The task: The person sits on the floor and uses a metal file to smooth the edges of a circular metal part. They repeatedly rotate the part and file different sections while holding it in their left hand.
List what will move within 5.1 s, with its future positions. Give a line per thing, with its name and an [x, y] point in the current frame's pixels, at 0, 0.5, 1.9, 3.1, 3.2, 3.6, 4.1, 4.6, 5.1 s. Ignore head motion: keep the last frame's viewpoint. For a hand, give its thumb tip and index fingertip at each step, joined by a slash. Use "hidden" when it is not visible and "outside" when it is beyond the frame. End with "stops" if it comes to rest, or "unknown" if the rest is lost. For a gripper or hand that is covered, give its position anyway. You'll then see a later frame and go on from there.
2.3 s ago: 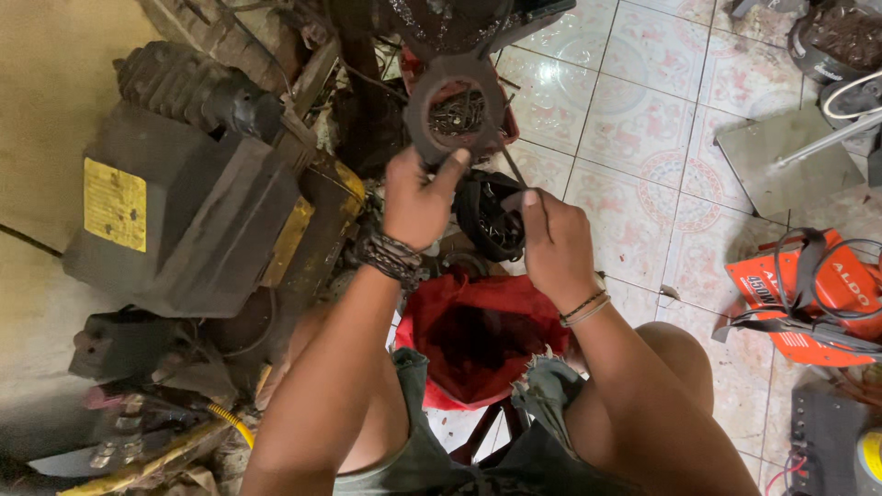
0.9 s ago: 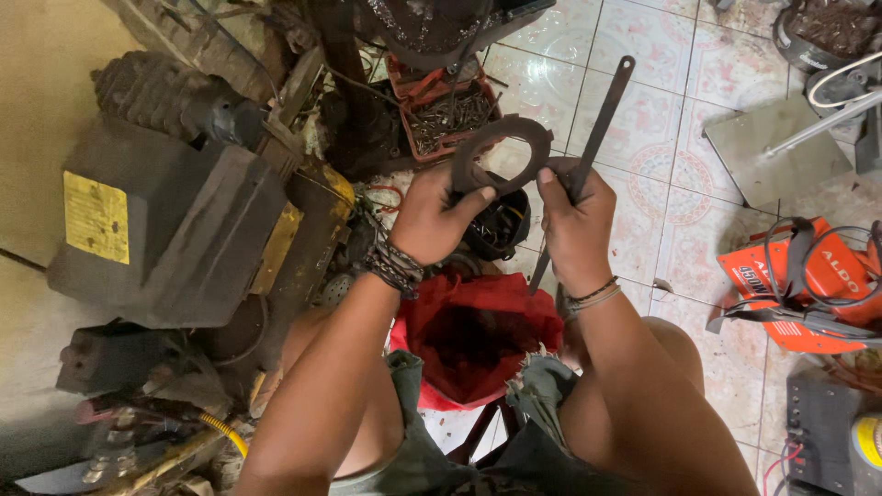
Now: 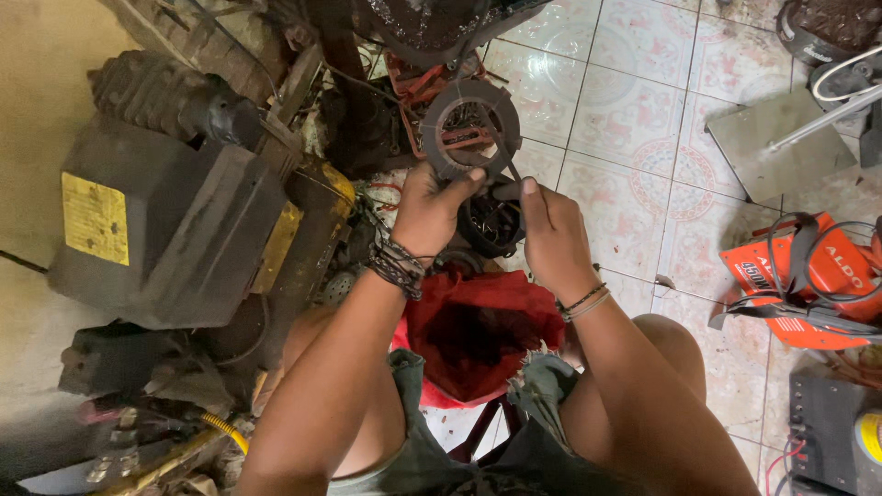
dark metal ring (clutch plate): [470, 131] [472, 131] [468, 130] [475, 134] [466, 129] [468, 131] [460, 125] [434, 111] [425, 108]
thin flat metal file blade: [515, 175] [509, 175] [511, 180] [507, 176] [507, 179] [509, 179] [507, 178] [499, 176] [496, 177]
left hand: [481, 172]/[487, 166] [483, 169]/[488, 162] [478, 166]/[484, 159] [484, 168]/[490, 161] [476, 160]/[484, 154] [479, 168]/[484, 158] [473, 159]/[476, 153] [445, 145]/[450, 139] [440, 147]/[441, 135]
right hand: [540, 183]/[515, 220] [530, 183]/[516, 228] [525, 183]/[517, 226] [526, 181]/[516, 223] [525, 181]/[516, 223] [526, 181]/[515, 225] [522, 182]/[513, 225] [527, 191]/[515, 233] [521, 194]/[514, 238]

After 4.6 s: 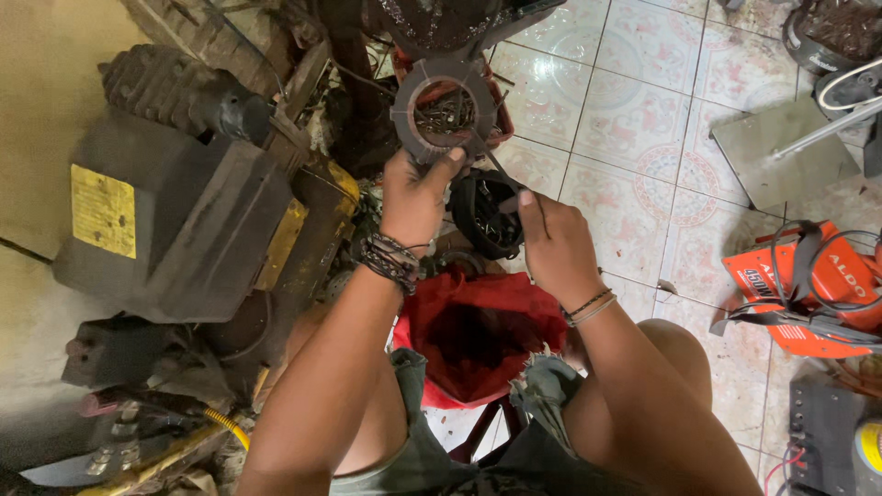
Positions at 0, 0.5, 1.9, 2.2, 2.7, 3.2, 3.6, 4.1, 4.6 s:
dark metal ring (clutch plate): [442, 110] [434, 107] [449, 114] [458, 122] [483, 133] [487, 135] [444, 112] [433, 111] [456, 118]
left hand: [452, 145]/[458, 138] [447, 146]/[449, 135] [460, 149]/[464, 137] [473, 159]/[475, 147] [482, 170]/[489, 165] [491, 174]/[494, 166] [458, 152]/[458, 136] [426, 143]/[435, 136] [451, 151]/[461, 138]
right hand: [534, 192]/[521, 234] [528, 195]/[520, 239] [532, 194]/[526, 238] [529, 191]/[521, 235] [538, 189]/[527, 232] [537, 183]/[521, 224] [527, 191]/[519, 239] [544, 190]/[513, 223] [537, 187]/[518, 213]

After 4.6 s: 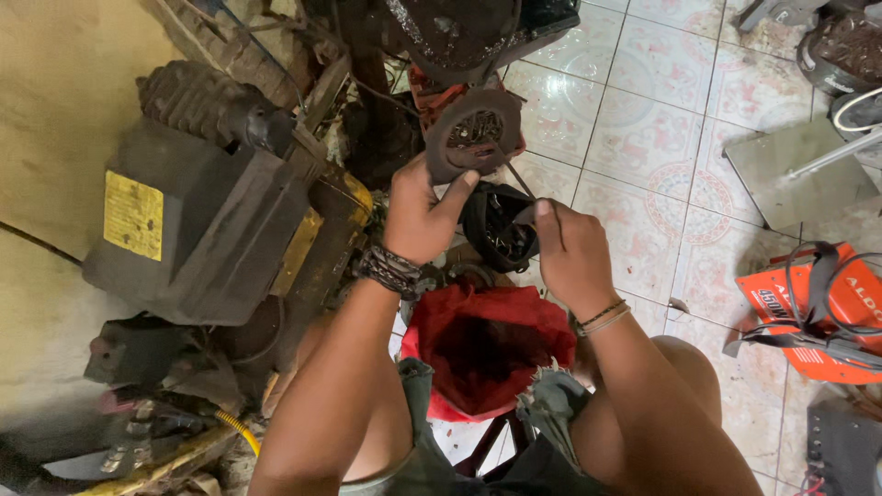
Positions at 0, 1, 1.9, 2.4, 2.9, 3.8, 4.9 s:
dark metal ring (clutch plate): [474, 135] [449, 123] [432, 117] [488, 141] [461, 127] [449, 123] [487, 142]
left hand: [468, 166]/[478, 154] [455, 158]/[461, 139] [444, 154]/[447, 139] [483, 167]/[490, 152] [466, 159]/[473, 143] [453, 156]/[458, 147] [493, 177]/[498, 169]
right hand: [551, 202]/[531, 228] [537, 212]/[531, 253] [545, 215]/[532, 244] [556, 202]/[522, 222] [551, 211]/[531, 238] [543, 212]/[535, 254] [546, 205]/[527, 242]

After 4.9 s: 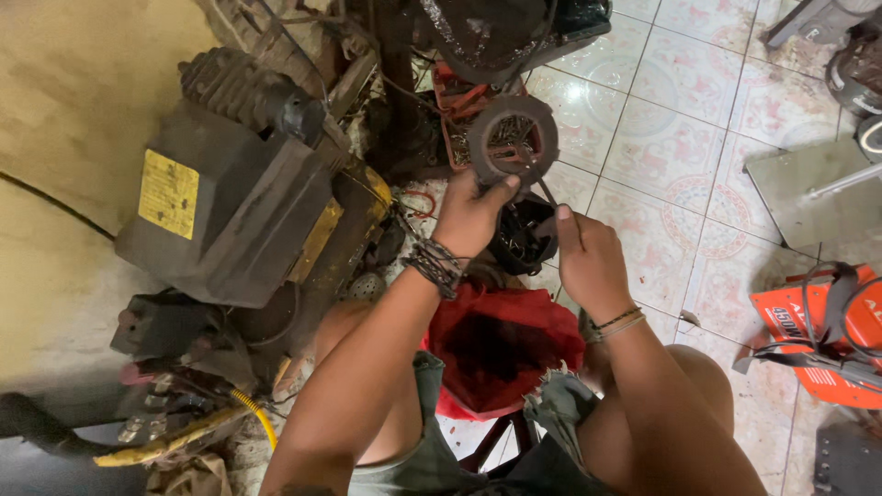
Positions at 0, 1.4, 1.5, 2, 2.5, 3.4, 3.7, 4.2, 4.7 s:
dark metal ring (clutch plate): [513, 142] [494, 128] [490, 126] [485, 125] [461, 112] [545, 167] [527, 153] [527, 150] [522, 146]
thin flat metal file blade: [549, 194] [534, 191] [532, 190] [533, 192] [551, 190] [609, 205] [571, 195] [548, 190] [548, 191]
left hand: [516, 176]/[521, 168] [495, 163]/[503, 147] [492, 163]/[500, 147] [492, 161]/[496, 145] [466, 151]/[470, 137] [548, 206]/[548, 195] [529, 190]/[532, 177] [532, 188]/[532, 177] [529, 182]/[530, 168]
right hand: [567, 206]/[545, 242] [559, 206]/[531, 237] [554, 207]/[536, 247] [556, 200]/[542, 249] [574, 205]/[550, 250] [591, 192]/[572, 202] [588, 190]/[551, 235] [572, 204]/[552, 246] [570, 205]/[552, 246]

